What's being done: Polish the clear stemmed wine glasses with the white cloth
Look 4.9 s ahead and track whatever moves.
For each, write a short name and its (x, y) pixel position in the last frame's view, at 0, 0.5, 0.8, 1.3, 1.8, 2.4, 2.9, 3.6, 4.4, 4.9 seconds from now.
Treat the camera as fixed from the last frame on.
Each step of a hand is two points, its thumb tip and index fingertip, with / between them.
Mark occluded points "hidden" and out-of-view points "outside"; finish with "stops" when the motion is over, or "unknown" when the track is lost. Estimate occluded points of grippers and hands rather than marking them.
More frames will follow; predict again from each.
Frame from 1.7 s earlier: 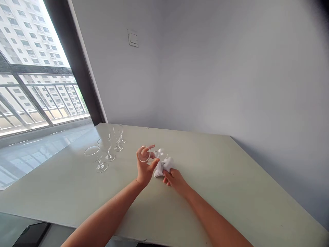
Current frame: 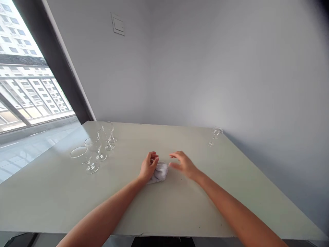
white cloth: (160, 172) (172, 160) (176, 162) (175, 163) (179, 158) (167, 175) (170, 174) (172, 177) (176, 162) (167, 158)
clear stemmed wine glass: (86, 159) (86, 159) (86, 159) (83, 159) (146, 151) (159, 162) (165, 163) (164, 168) (164, 160) (163, 161)
left hand: (157, 158)/(157, 154) (130, 147)/(125, 145) (107, 156)/(101, 154) (92, 155)/(81, 155) (149, 157)/(143, 145) (160, 164)/(166, 155) (165, 169)/(163, 156) (163, 168)/(162, 173) (161, 162)/(159, 166) (162, 166)/(158, 169)
right hand: (171, 162)/(171, 157) (179, 156)/(180, 156) (182, 153)/(183, 155) (179, 155)/(179, 153) (184, 156)/(184, 152) (163, 170)/(162, 170) (169, 169)/(167, 170) (172, 177)/(169, 174) (180, 159)/(175, 153) (166, 164)/(161, 160)

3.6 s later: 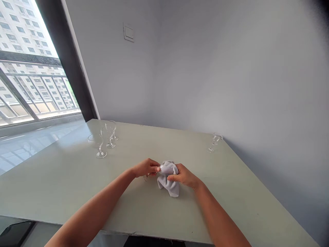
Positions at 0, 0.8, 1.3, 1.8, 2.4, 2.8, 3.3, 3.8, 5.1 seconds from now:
white cloth: (169, 178) (174, 165) (166, 160) (173, 164) (167, 170) (166, 180) (166, 162) (163, 169) (169, 179)
clear stemmed wine glass: (161, 169) (162, 161) (161, 163) (166, 164) (170, 157) (161, 160) (157, 159) (152, 154) (206, 140)
left hand: (161, 169)/(159, 174) (159, 163)/(157, 168) (160, 167)/(156, 170) (164, 168)/(166, 157) (166, 173)/(165, 155) (162, 165)/(162, 153) (162, 162)/(154, 150) (158, 162)/(147, 148) (165, 177)/(169, 169)
right hand: (169, 178)/(166, 175) (178, 161)/(174, 156) (164, 166)/(159, 161) (179, 154)/(173, 155) (164, 164)/(161, 165) (164, 173)/(163, 177) (163, 169)/(161, 165) (163, 164)/(158, 169) (200, 145)/(201, 145)

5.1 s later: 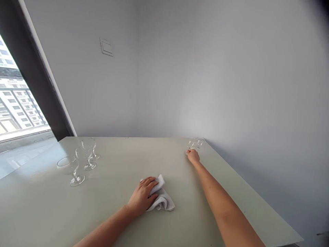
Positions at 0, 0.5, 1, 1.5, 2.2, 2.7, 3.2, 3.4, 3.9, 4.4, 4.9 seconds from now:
white cloth: (160, 196) (160, 196) (148, 183) (161, 188) (154, 193) (161, 190) (164, 186) (160, 191) (160, 192) (157, 170) (165, 175)
clear stemmed wine glass: (71, 170) (71, 170) (71, 170) (75, 171) (147, 174) (154, 179) (157, 175) (154, 179) (151, 185) (149, 176) (159, 177)
left hand: (155, 195)/(158, 184) (156, 189)/(154, 176) (100, 170)/(93, 167) (87, 168)/(82, 170) (150, 178)/(147, 166) (153, 183)/(154, 175) (155, 182)/(155, 177) (152, 182)/(151, 180) (149, 183)/(148, 191) (146, 178)/(144, 184) (156, 184)/(156, 183)
right hand: (187, 151)/(188, 152) (175, 161)/(176, 163) (145, 202)/(145, 188) (160, 178)/(159, 180) (154, 187)/(152, 177) (162, 176)/(161, 185) (165, 174)/(165, 181) (161, 178)/(161, 186) (162, 193)/(164, 196) (155, 189)/(152, 175) (171, 166)/(169, 171)

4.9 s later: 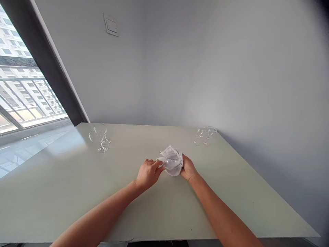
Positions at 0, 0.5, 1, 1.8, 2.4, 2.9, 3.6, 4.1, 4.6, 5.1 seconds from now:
white cloth: (172, 161) (163, 162) (162, 182) (161, 173) (167, 159) (159, 179) (149, 196) stops
clear stemmed wine glass: (165, 162) (165, 156) (157, 161) (155, 159) (146, 154) (145, 155) (150, 159) (187, 137) (190, 135) (187, 135)
left hand: (162, 168)/(163, 167) (156, 165)/(160, 164) (162, 170)/(163, 155) (160, 162)/(157, 156) (146, 149)/(147, 153) (152, 155)/(149, 149) (158, 163)/(151, 150) (159, 168)/(159, 157) (157, 167)/(159, 157) (151, 161)/(152, 153)
right hand: (178, 152)/(176, 157) (162, 163)/(158, 160) (166, 168)/(163, 175) (162, 174)/(160, 173) (167, 164)/(166, 162) (162, 165)/(158, 167) (157, 164)/(157, 167) (184, 144)/(183, 147) (188, 141)/(188, 141) (154, 174)/(154, 170)

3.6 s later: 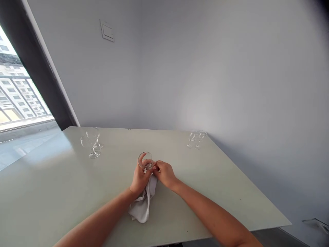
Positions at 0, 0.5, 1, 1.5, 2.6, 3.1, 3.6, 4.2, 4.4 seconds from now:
white cloth: (143, 201) (143, 201) (143, 201) (144, 199) (162, 174) (160, 172) (162, 166) (147, 169) (151, 171)
clear stemmed wine glass: (147, 163) (180, 141) (184, 139) (181, 139) stops
clear stemmed wine glass: (90, 145) (90, 145) (90, 145) (90, 145) (90, 145) (92, 147) (136, 150) (145, 164) (149, 162)
left hand: (153, 167)/(147, 154) (154, 172)/(155, 161) (152, 171)/(155, 161) (146, 165)/(147, 157) (104, 152)/(92, 152) (101, 146)/(88, 143) (137, 155)/(131, 145) (144, 166)/(147, 155) (147, 166)/(148, 157)
right hand: (153, 168)/(153, 171) (178, 148)/(177, 150) (181, 144)/(182, 145) (149, 178)/(150, 174) (168, 160)/(169, 160) (166, 161)/(167, 158) (164, 157)/(167, 152) (146, 170)/(144, 170) (153, 165)/(151, 167)

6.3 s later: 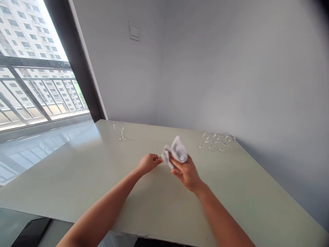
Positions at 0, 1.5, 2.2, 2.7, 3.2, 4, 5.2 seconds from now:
white cloth: (176, 152) (171, 166) (169, 164) (164, 189) (164, 189) (164, 189) (180, 177)
clear stemmed wine glass: (164, 157) (160, 156) (158, 155) (157, 157) (186, 151) (196, 141) (194, 141)
left hand: (162, 161)/(158, 166) (166, 157)/(166, 155) (162, 154)/(159, 154) (164, 158)/(159, 155) (172, 170)/(173, 157) (165, 160)/(164, 155) (124, 142)/(121, 143)
right hand: (175, 168)/(172, 156) (176, 160)/(174, 161) (173, 163)/(169, 158) (171, 163)/(170, 158) (181, 152)/(178, 151) (193, 148)/(194, 147) (190, 161)/(180, 167)

